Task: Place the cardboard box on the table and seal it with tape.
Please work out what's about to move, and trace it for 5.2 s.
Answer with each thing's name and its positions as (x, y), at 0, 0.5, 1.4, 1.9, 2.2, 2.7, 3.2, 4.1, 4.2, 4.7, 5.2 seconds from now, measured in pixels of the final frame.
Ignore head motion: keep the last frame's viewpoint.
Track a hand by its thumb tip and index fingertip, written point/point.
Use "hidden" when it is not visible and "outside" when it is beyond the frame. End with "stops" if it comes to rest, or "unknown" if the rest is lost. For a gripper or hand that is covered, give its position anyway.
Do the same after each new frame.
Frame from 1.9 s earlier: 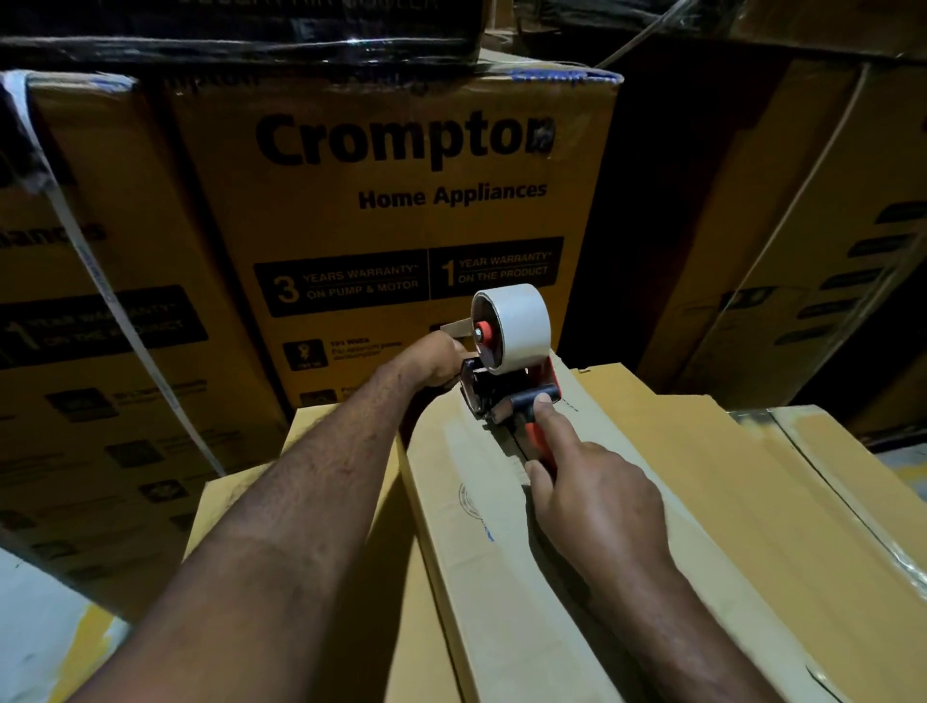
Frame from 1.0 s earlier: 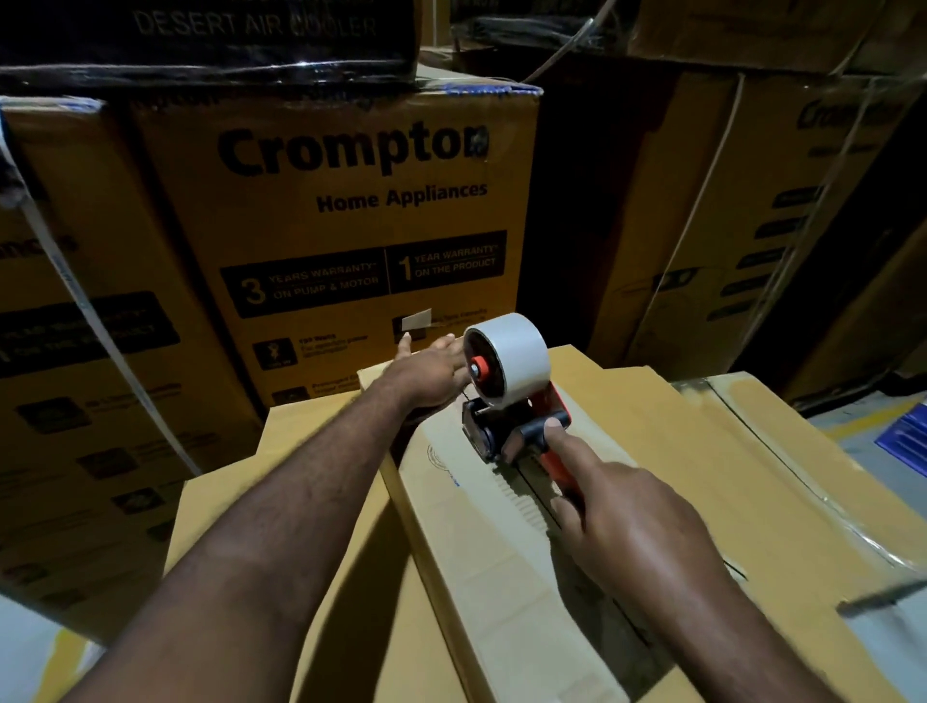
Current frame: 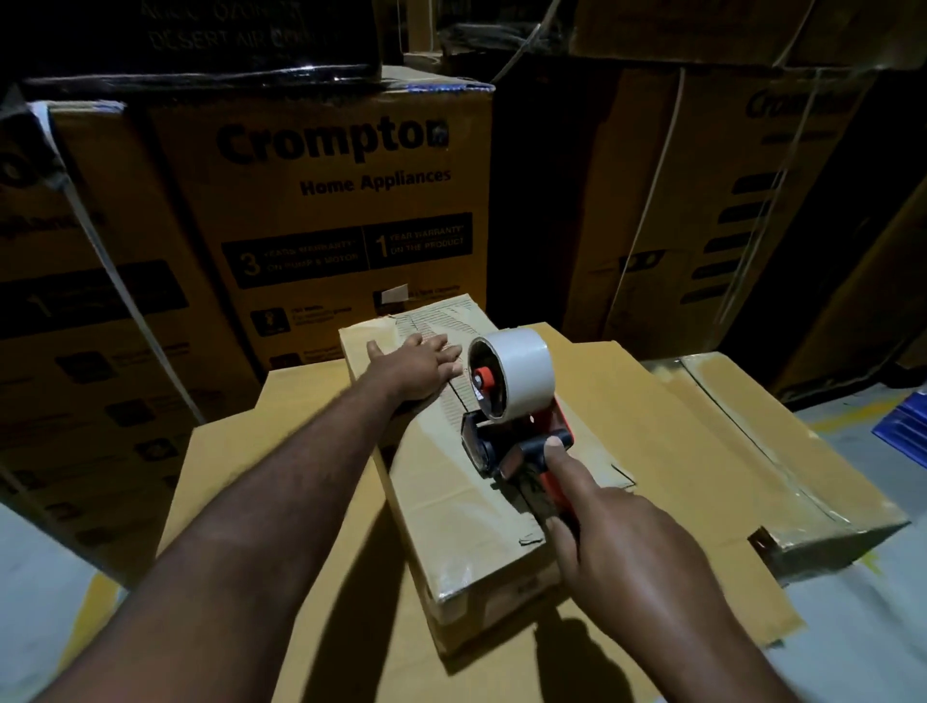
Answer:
red tape dispenser with tape roll: (517, 416) (541, 433) (584, 462) (591, 464) (615, 488) (604, 512) (592, 499) (692, 423) (657, 412) (506, 371) (447, 324)
long cardboard box: (471, 457) (471, 457) (471, 457) (471, 457) (471, 457) (471, 457) (471, 457) (490, 414) (505, 417) (497, 398) (502, 382)
left hand: (455, 363)/(454, 344) (468, 408)/(475, 394) (522, 520)/(494, 450) (509, 484)/(493, 425) (518, 485)/(516, 433) (526, 518)/(536, 449) (521, 484)/(526, 470) (518, 474)/(521, 453) (508, 479)/(519, 462) (390, 390)/(400, 377) (377, 329)/(417, 366)
right hand: (545, 506)/(556, 419) (583, 521)/(579, 429) (615, 559)/(626, 459) (622, 563)/(637, 472) (640, 601)/(666, 503) (630, 617)/(652, 527) (614, 608)/(633, 521) (713, 519)/(729, 428) (679, 505)/(694, 416) (529, 451)/(541, 374) (493, 424)/(489, 341)

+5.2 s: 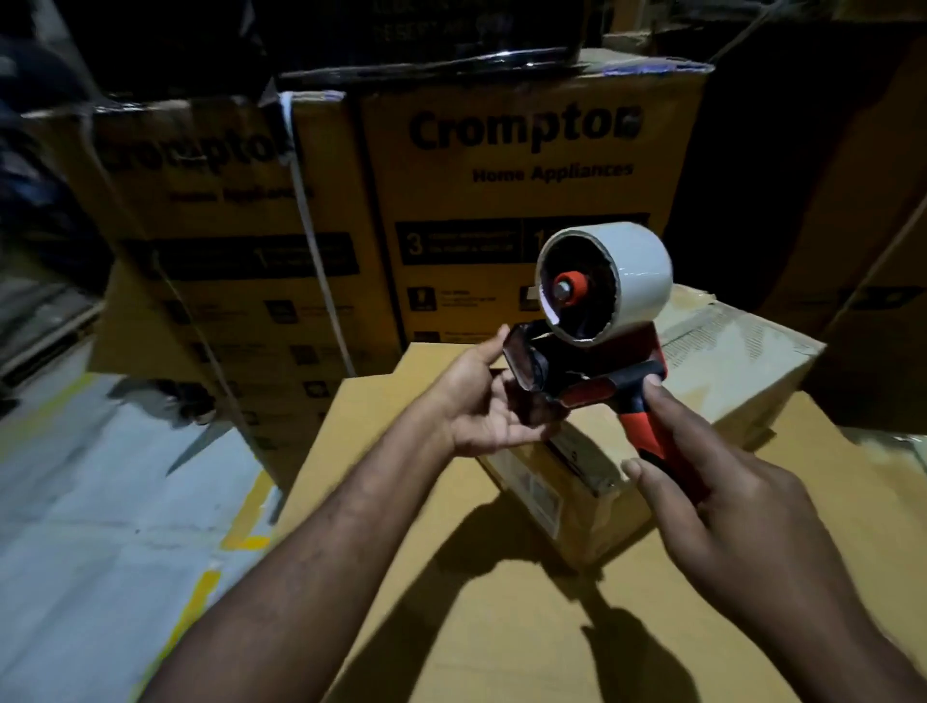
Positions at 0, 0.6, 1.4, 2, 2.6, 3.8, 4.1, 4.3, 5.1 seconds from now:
red tape dispenser with tape roll: (601, 345) (589, 338) (578, 398) (550, 403) (553, 405) (580, 438) (557, 417) (542, 408) (655, 526)
long cardboard box: (637, 420) (637, 420) (637, 420) (637, 420) (637, 420) (644, 429) (633, 420) (633, 414) (681, 434)
left hand: (519, 330)/(553, 378) (503, 370)/(512, 361) (470, 352)/(471, 357) (455, 355)/(461, 365) (461, 352)/(434, 328) (544, 417)/(517, 349) (549, 421)/(542, 371) (521, 418)/(499, 379) (585, 441)/(562, 364)
right hand: (632, 475)/(649, 375) (621, 451)/(634, 361) (616, 510)/(622, 419) (593, 515)/(598, 422) (591, 494)/(605, 405) (641, 529)/(641, 430) (595, 510)/(598, 418) (599, 488)/(583, 402) (703, 662)/(738, 553)

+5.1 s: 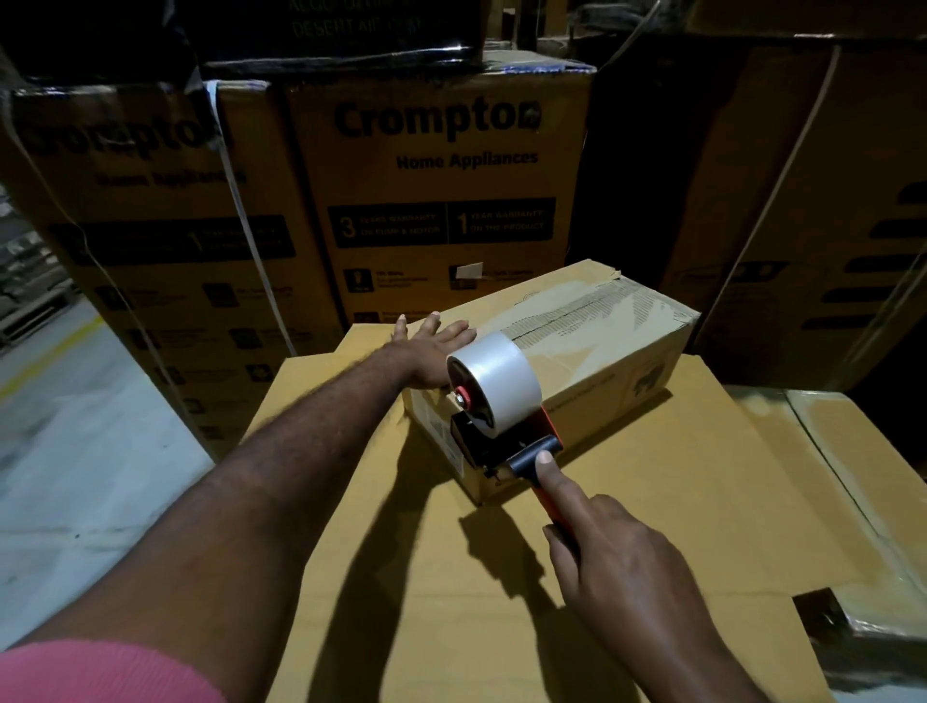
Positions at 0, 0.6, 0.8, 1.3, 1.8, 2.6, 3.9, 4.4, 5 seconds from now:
red tape dispenser with tape roll: (501, 420) (512, 448) (509, 445) (507, 446) (495, 441) (580, 326) (495, 308) (503, 308) (494, 308)
long cardboard box: (553, 370) (548, 367) (545, 366) (537, 366) (535, 363) (537, 378) (580, 409) stops
left hand: (485, 386)/(470, 326) (478, 355)/(469, 324) (477, 354)/(467, 323) (485, 429)/(483, 348) (492, 435)/(479, 356) (502, 436)/(491, 362) (421, 378)/(404, 361) (435, 336)/(412, 328) (414, 323)/(427, 343)
right hand: (535, 518)/(554, 431) (532, 567)/(563, 483) (530, 559)/(564, 485) (512, 558)/(550, 488) (513, 544)/(542, 463) (613, 421)/(622, 325) (486, 356)/(505, 324) (496, 353)/(517, 322) (489, 355)/(505, 324)

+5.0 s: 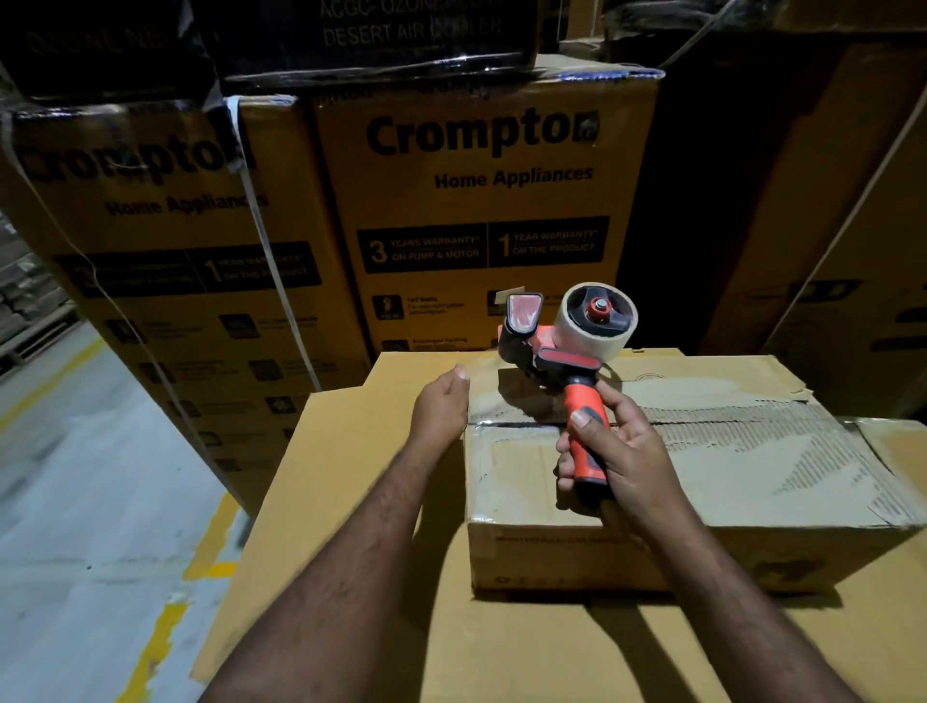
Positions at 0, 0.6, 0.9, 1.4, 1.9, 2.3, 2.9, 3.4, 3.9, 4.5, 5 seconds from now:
red tape dispenser with tape roll: (574, 359) (572, 359) (575, 359) (576, 363) (606, 374) (825, 347) outside outside outside (914, 363) (926, 346)
left hand: (465, 366)/(477, 385) (468, 489)/(456, 460) (460, 502)/(451, 477) (441, 372)/(464, 389) (512, 300)/(518, 356) (712, 309)/(696, 356) (864, 364)/(860, 373) (829, 365)/(844, 375) (799, 343)/(816, 352) (775, 334)/(780, 336) (777, 340)/(772, 347)
right hand: (572, 418)/(585, 378) (565, 418)/(583, 376) (568, 422)/(585, 375) (570, 428)/(590, 380) (597, 450)/(630, 385) (820, 466)/(877, 382) outside outside outside (911, 455)/outside outside

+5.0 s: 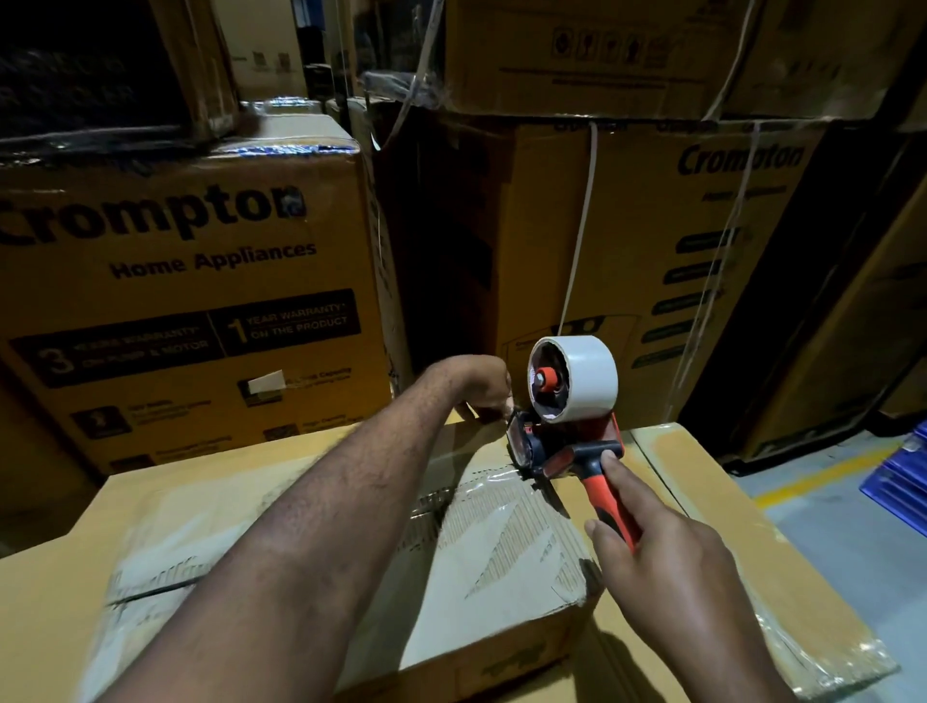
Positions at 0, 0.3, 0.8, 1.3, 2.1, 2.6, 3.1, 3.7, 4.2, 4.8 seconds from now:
red tape dispenser with tape roll: (571, 425) (568, 416) (577, 434) (584, 437) (614, 474) (636, 515) (650, 534) (680, 602) (699, 623) (716, 676)
long cardboard box: (362, 580) (362, 580) (362, 580) (362, 580) (362, 580) (362, 580) (362, 580) (341, 601) (348, 628) (369, 636)
left hand: (508, 404)/(507, 409) (512, 406)/(513, 411) (511, 414)/(505, 416) (508, 420)/(505, 416) (537, 427)/(527, 427) (552, 439)/(550, 423) (567, 466)/(554, 465) (564, 469)/(556, 458) (591, 530)/(592, 515) (610, 536)/(593, 518)
right hand: (583, 513)/(611, 431) (593, 491)/(616, 410) (586, 518)/(621, 437) (606, 520)/(626, 442) (650, 565)/(663, 473) (683, 619)/(696, 511) (691, 651)/(709, 536) outside/(755, 632) outside/(785, 670) outside

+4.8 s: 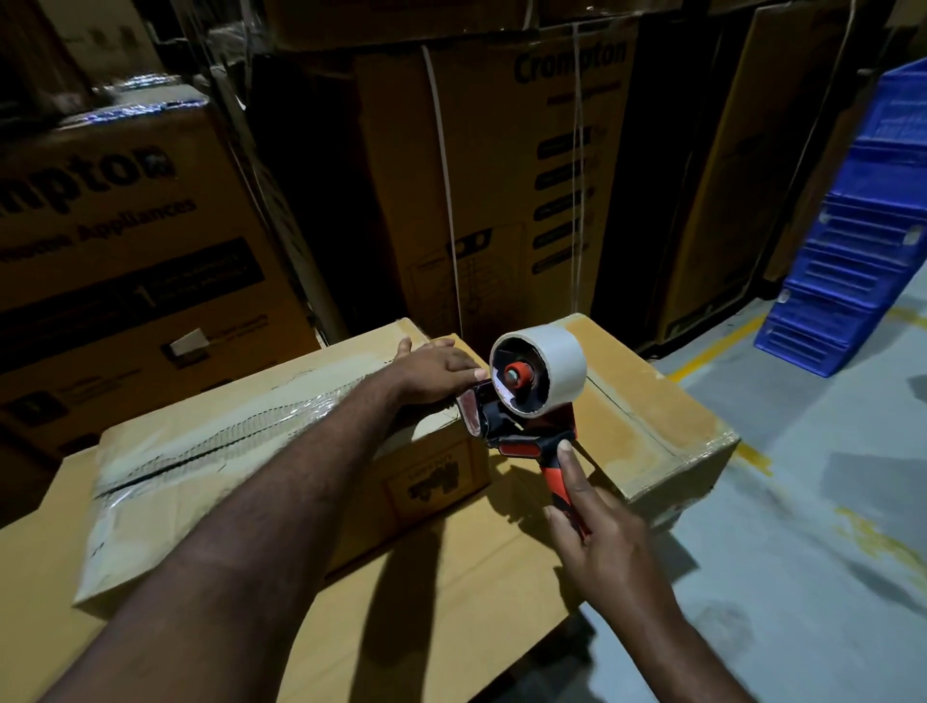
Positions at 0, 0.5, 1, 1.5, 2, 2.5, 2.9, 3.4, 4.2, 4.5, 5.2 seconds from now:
red tape dispenser with tape roll: (530, 412) (537, 430) (534, 442) (530, 448) (521, 419) (498, 428) (521, 430) (443, 448) (405, 459) stops
long cardboard box: (297, 464) (299, 463) (298, 459) (296, 460) (289, 462) (287, 464) (280, 464) (172, 510) (103, 537) (112, 536) (122, 537)
left hand: (480, 369)/(476, 368) (480, 371)/(475, 368) (480, 371)/(476, 369) (481, 372)/(476, 369) (484, 403)/(492, 374) (480, 427)/(487, 373) (474, 421)/(477, 387) (381, 427)/(372, 408) (304, 447)/(308, 367) (288, 396)/(279, 360) (300, 371)/(287, 369)
right hand: (545, 514)/(570, 438) (541, 532)/(564, 460) (535, 542)/(559, 475) (540, 549)/(557, 478) (552, 538)/(558, 448) (543, 532)/(536, 450) (548, 526)/(554, 456) (447, 495)/(467, 446) (292, 451)/(296, 410) (287, 449)/(305, 397) (269, 440)/(309, 400)

